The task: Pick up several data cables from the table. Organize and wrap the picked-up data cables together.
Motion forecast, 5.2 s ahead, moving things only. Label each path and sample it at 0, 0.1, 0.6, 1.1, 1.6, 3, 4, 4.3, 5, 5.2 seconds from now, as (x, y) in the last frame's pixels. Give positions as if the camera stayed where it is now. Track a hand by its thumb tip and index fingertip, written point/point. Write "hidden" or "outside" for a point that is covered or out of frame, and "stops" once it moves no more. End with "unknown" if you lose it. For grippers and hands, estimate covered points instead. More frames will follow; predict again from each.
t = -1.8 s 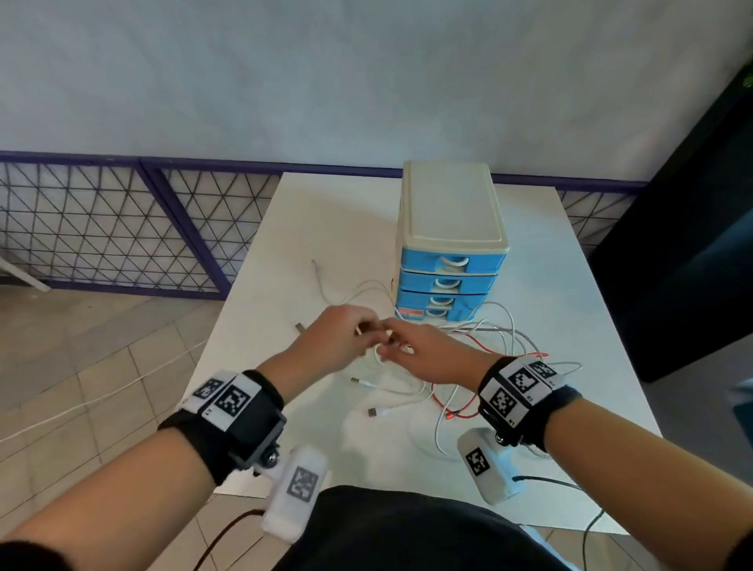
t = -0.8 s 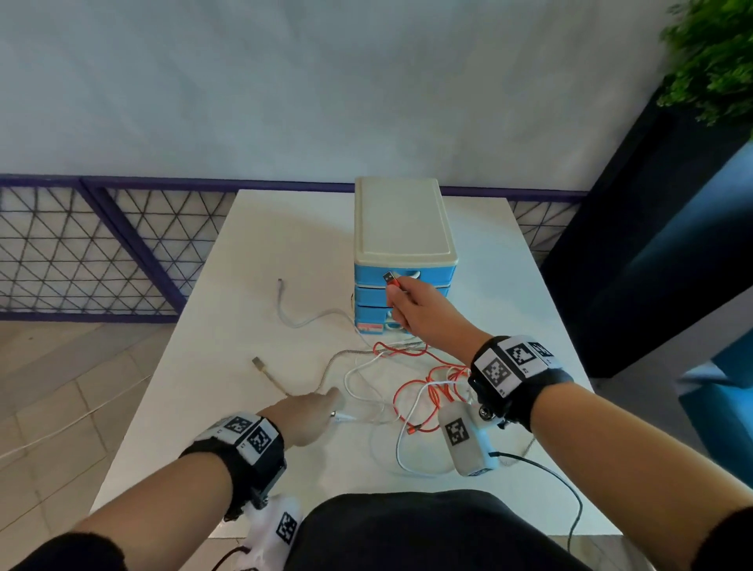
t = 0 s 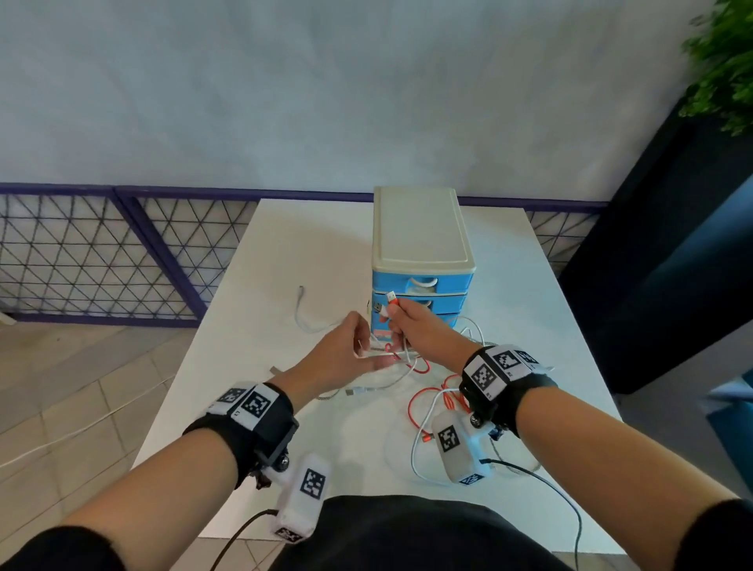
bunch of red and white data cables: (409, 365) (413, 363) (414, 357) (396, 352) (400, 366) (389, 349) (377, 275) (401, 269) (408, 286) (396, 273)
left hand: (389, 358)/(367, 340) (379, 390)/(369, 367) (376, 381)/(370, 382) (355, 283)/(364, 294) (283, 376)/(272, 389) (318, 329)/(306, 335) (355, 228)/(348, 230) (418, 270)/(414, 296) (390, 270)/(375, 306) (381, 250)/(377, 289)
right hand: (387, 305)/(383, 321) (391, 301)/(384, 318) (389, 289)/(390, 307) (363, 288)/(366, 301) (364, 312)/(368, 323) (354, 288)/(351, 301) (381, 198)/(369, 210) (392, 175)/(380, 197) (471, 170)/(464, 182) (458, 165)/(447, 182)

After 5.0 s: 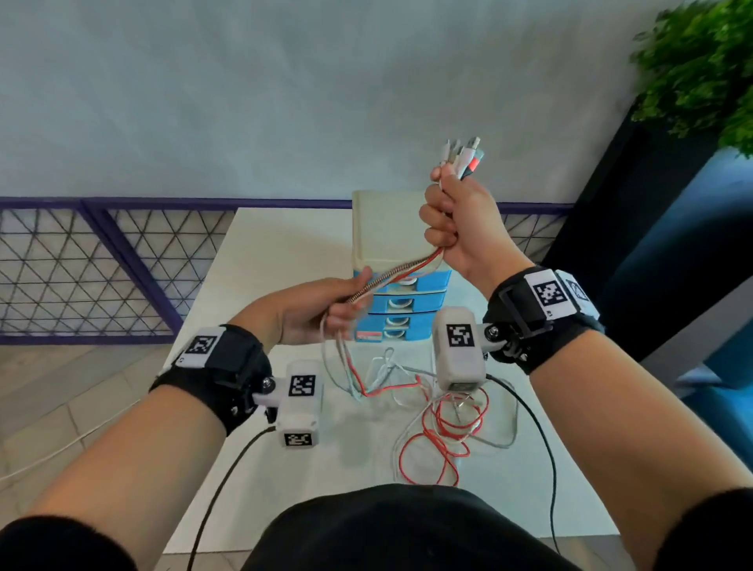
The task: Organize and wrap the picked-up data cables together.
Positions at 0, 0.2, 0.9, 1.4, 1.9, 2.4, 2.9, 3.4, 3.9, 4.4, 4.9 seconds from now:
bunch of red and white data cables: (388, 280) (376, 268) (372, 267) (396, 283) (387, 300) (393, 296) (361, 265) (393, 277) (391, 267) (390, 274) (396, 283)
left hand: (370, 266)/(357, 301) (361, 247)/(358, 285) (344, 233)/(332, 274) (354, 224)/(353, 261) (367, 240)/(363, 264) (365, 241)/(361, 260) (351, 250)/(357, 293) (383, 243)/(387, 276) (408, 280)/(401, 284) (410, 297)/(391, 329) (367, 291)/(358, 327)
right hand: (444, 168)/(437, 179) (431, 163)/(421, 179) (420, 192)/(417, 202) (399, 205)/(393, 226) (371, 227)/(354, 255) (369, 243)/(358, 278) (383, 241)/(378, 257) (371, 213)/(374, 253) (369, 222)/(375, 251) (393, 200)/(392, 230) (422, 190)/(428, 218)

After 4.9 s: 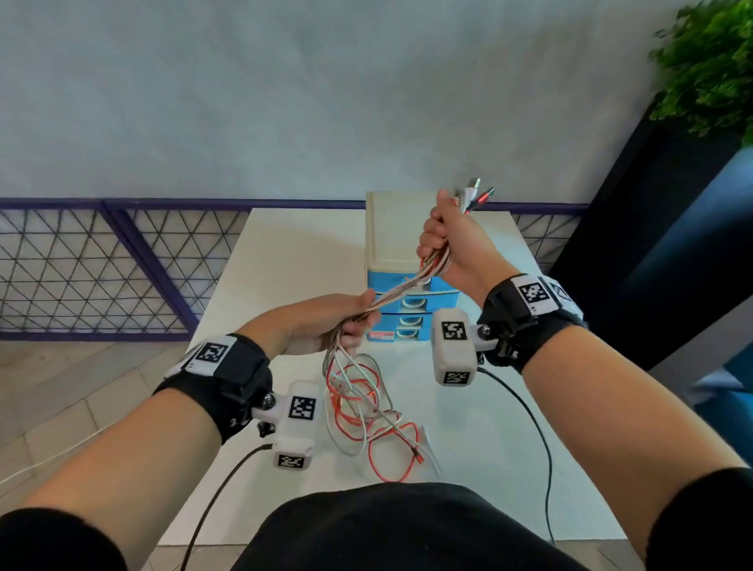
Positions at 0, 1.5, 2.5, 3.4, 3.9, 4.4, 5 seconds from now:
bunch of red and white data cables: (412, 283) (422, 283) (414, 281) (401, 260) (426, 263) (436, 263) (411, 278)
left hand: (383, 290)/(373, 326) (381, 251)/(371, 289) (409, 269)/(404, 276) (413, 289)/(408, 322) (381, 332)/(365, 351) (307, 313)/(295, 324) (380, 318)/(373, 262)
right hand: (438, 190)/(443, 218) (386, 263)/(396, 270) (372, 239)/(378, 259) (397, 204)/(398, 227) (427, 182)/(432, 204) (427, 178)/(440, 198) (388, 218)/(401, 238)

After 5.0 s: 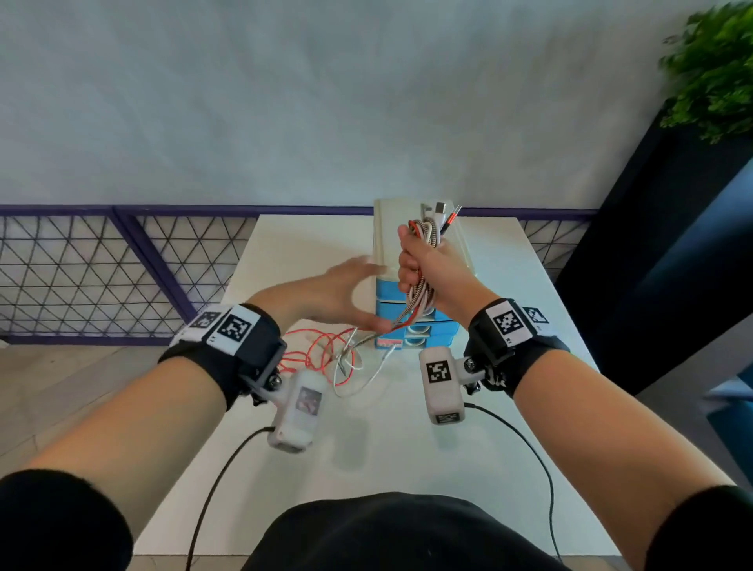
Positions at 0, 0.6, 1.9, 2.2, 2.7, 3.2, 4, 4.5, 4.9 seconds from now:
bunch of red and white data cables: (421, 288) (453, 270) (423, 275) (424, 279) (413, 274) (428, 265) (434, 282) (414, 297) (439, 295)
left hand: (390, 328)/(382, 271) (371, 276)/(364, 308) (398, 258)/(403, 277) (420, 266)/(416, 273) (411, 276)/(401, 301) (396, 293)/(381, 320) (378, 286)/(363, 298) (394, 294)/(386, 290) (365, 261)/(357, 277)
right hand: (397, 228)/(411, 249) (442, 201)/(452, 221) (404, 217)/(401, 250) (388, 244)/(402, 257) (396, 241)/(396, 253) (413, 227)/(421, 233) (401, 249)/(408, 256) (376, 272)/(376, 283) (408, 281)/(413, 281)

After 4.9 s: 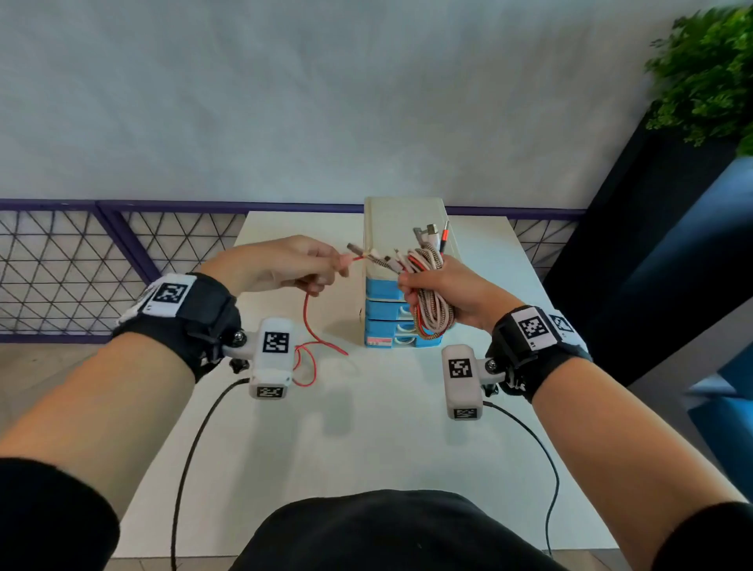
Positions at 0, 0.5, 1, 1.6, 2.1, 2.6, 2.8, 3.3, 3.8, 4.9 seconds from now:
bunch of red and white data cables: (428, 294) (400, 287) (414, 277) (413, 282) (412, 295) (424, 287) (414, 286) (428, 255) (409, 284) (417, 286)
left hand: (354, 260)/(346, 277) (396, 264)/(407, 268) (405, 274)/(403, 295) (392, 298)/(384, 278) (396, 292)/(378, 264) (371, 269)/(384, 277) (404, 267)/(411, 277) (396, 323)/(414, 340) (380, 289)/(382, 285) (413, 277)/(414, 287)
right hand: (398, 280)/(403, 281) (395, 229)/(387, 274) (400, 250)/(402, 253) (387, 256)/(391, 258) (377, 278)/(381, 282) (398, 249)/(403, 270) (391, 236)/(393, 274) (417, 235)/(418, 238) (390, 264)/(388, 269) (381, 251)/(390, 267)

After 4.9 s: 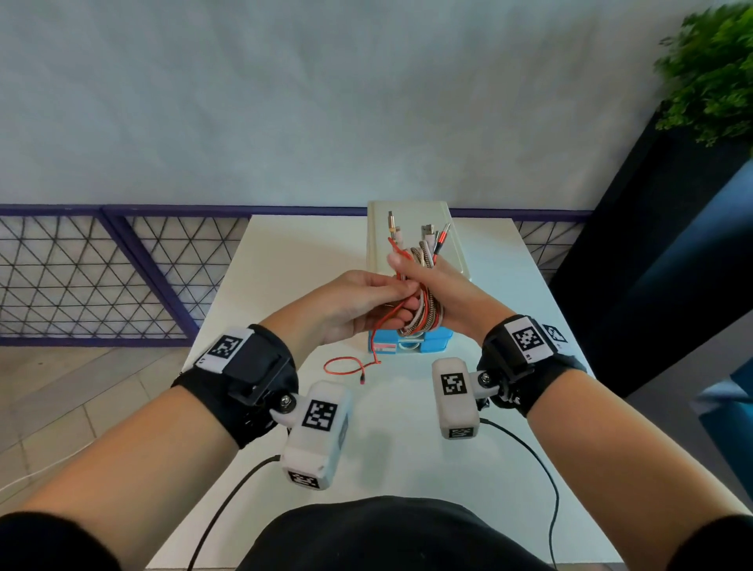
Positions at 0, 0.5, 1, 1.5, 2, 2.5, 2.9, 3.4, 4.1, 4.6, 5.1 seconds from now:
bunch of red and white data cables: (421, 294) (444, 265) (414, 301) (433, 286) (417, 295) (451, 266) (434, 277) (412, 301) (423, 292) (412, 297) (411, 337)
left hand: (417, 285)/(419, 296) (388, 331)/(382, 351) (399, 283)/(390, 293) (357, 275)/(360, 283) (416, 280)/(418, 292) (393, 298)/(385, 321) (374, 307)/(383, 307) (392, 292)/(376, 285) (365, 278)/(369, 286) (380, 287)/(390, 284) (381, 298)/(391, 283)
right hand: (384, 258)/(394, 275) (430, 245)/(432, 244) (384, 289)/(383, 296) (415, 265)/(420, 270) (390, 242)/(387, 278) (438, 248)/(443, 247) (412, 252)/(412, 256) (384, 300)/(381, 299) (398, 273)/(403, 282) (385, 279)/(388, 290) (375, 337)/(374, 334)

